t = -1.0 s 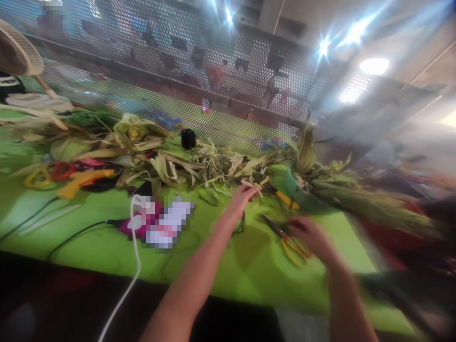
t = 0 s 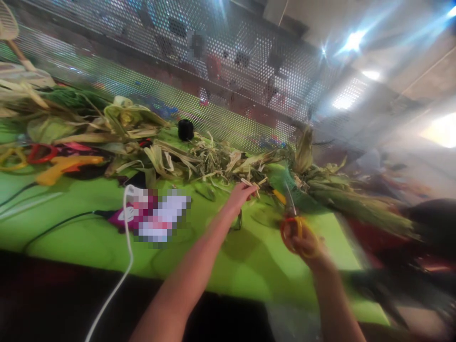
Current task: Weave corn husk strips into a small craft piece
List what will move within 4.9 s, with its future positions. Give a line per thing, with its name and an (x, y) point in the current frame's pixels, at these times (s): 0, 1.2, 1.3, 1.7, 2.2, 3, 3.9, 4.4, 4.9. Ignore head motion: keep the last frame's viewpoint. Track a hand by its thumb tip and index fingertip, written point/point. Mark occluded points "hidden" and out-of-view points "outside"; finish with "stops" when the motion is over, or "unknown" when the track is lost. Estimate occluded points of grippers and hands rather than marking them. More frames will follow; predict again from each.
small woven corn husk piece: (253, 187) (258, 189) (257, 189) (258, 189) (258, 190) (260, 196) (264, 192) (266, 195) (256, 182)
left hand: (259, 187)/(257, 190) (263, 191)/(260, 194) (263, 192)/(260, 194) (263, 192)/(259, 195) (262, 192)/(259, 195) (266, 200)/(264, 202) (268, 191)/(265, 195) (271, 199)/(267, 199) (258, 186)/(256, 187)

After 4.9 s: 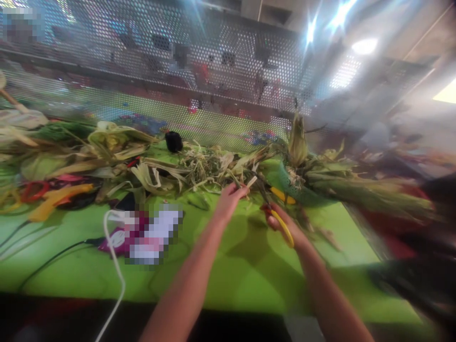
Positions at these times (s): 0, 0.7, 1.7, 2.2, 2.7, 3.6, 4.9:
small woven corn husk piece: (245, 185) (249, 193) (245, 190) (267, 198) (267, 206) (239, 184) (248, 188)
scissors with yellow and orange handles: (275, 217) (274, 220) (265, 218) (271, 225) (271, 225) (267, 213) (271, 212)
left hand: (247, 189)/(247, 190) (250, 198)/(252, 198) (243, 186)/(245, 185) (265, 200)/(262, 198) (267, 206)/(266, 201) (241, 185)/(237, 182) (253, 193)/(248, 189)
right hand: (267, 218)/(263, 209) (264, 221)/(260, 214) (268, 222)/(262, 213) (275, 205)/(272, 202) (274, 210)/(274, 211) (271, 219)/(267, 206) (271, 214)/(264, 211)

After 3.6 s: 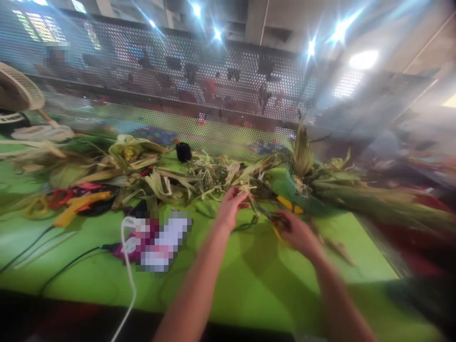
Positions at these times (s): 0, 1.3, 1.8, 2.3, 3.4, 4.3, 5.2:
small woven corn husk piece: (247, 193) (255, 197) (253, 195) (259, 201) hidden (269, 206) (270, 208)
scissors with yellow and orange handles: (274, 222) (279, 222) (276, 237) (276, 247) stops
left hand: (249, 193)/(245, 191) (260, 202)/(255, 198) (254, 198)/(252, 194) (264, 205)/(262, 202) unknown
right hand: (278, 228)/(274, 216) (279, 223)/(272, 220) (275, 240)/(275, 231) (186, 258)/(176, 252) (242, 236)/(240, 229) (273, 210)/(273, 212) (273, 211)/(276, 213)

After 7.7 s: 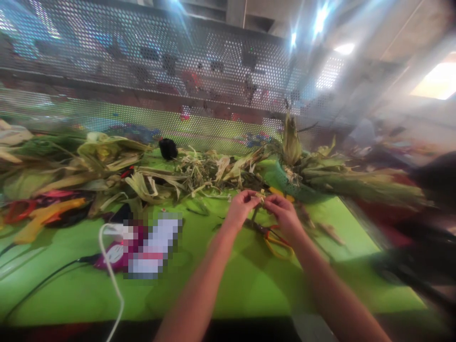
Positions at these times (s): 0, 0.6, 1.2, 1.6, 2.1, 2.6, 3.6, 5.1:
small woven corn husk piece: (261, 198) (262, 199) (261, 198) (264, 201) (265, 202) (266, 199) (250, 191) (255, 196)
left hand: (263, 199)/(258, 196) (265, 201)/(260, 197) (268, 205)/(262, 202) (269, 210)/(265, 205) (268, 208)/(264, 206) (265, 205)/(262, 203) (257, 195)/(250, 193) (258, 201)/(256, 197)

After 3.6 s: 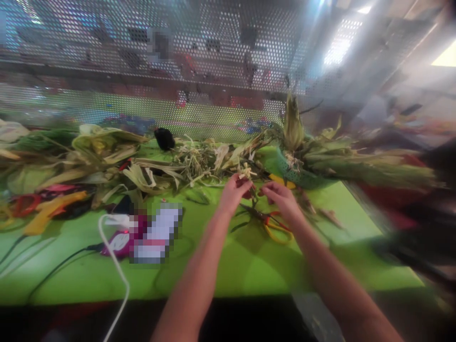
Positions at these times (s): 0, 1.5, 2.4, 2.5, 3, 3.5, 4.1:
left hand: (255, 182)/(248, 180) (256, 188)/(254, 184) (254, 183)/(253, 185) (255, 183)/(253, 185) (256, 185)/(254, 186) (255, 191)/(253, 186) (257, 192)/(254, 185)
right hand: (264, 188)/(262, 188) (261, 193)/(263, 197) (255, 197)/(256, 199) (255, 198)/(256, 200) (256, 204)/(258, 201) (258, 199)/(257, 193) (259, 197)/(258, 190)

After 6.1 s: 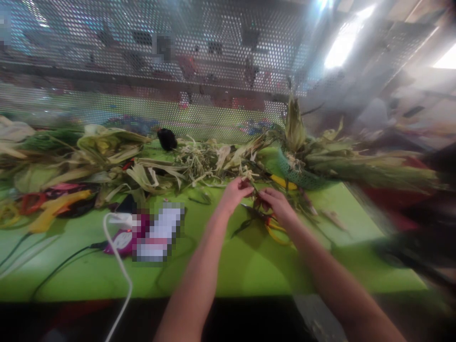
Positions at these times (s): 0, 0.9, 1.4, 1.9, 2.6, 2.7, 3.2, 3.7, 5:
right hand: (259, 193)/(259, 199) (257, 194)/(259, 200) (257, 194)/(258, 201) (256, 194)/(258, 200) (255, 195)/(258, 201) (255, 195)/(257, 201) (255, 196)/(255, 201) (257, 198)/(255, 200) (251, 203)/(253, 206)

